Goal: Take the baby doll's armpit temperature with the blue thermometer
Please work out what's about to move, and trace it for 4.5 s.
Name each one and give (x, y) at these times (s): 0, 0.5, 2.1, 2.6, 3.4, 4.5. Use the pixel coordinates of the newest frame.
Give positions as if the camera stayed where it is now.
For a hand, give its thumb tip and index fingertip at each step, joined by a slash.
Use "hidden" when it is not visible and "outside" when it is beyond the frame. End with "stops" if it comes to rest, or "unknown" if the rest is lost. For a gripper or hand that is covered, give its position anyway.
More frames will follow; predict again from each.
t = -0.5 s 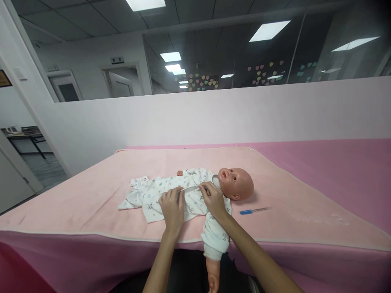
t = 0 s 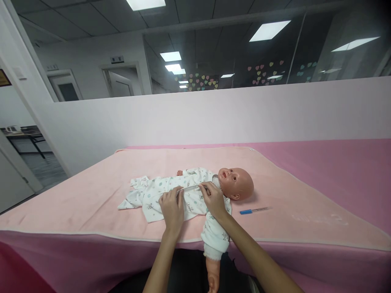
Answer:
clear thermometer tube: (191, 188) (201, 182) hidden hidden hidden hidden
left hand: (182, 191)/(184, 189) (171, 194)/(173, 188) (194, 168)/(199, 163) (170, 193)/(174, 195) (193, 168)/(191, 173) (190, 169)/(189, 178)
right hand: (202, 186)/(199, 188) (216, 190)/(208, 185) unknown

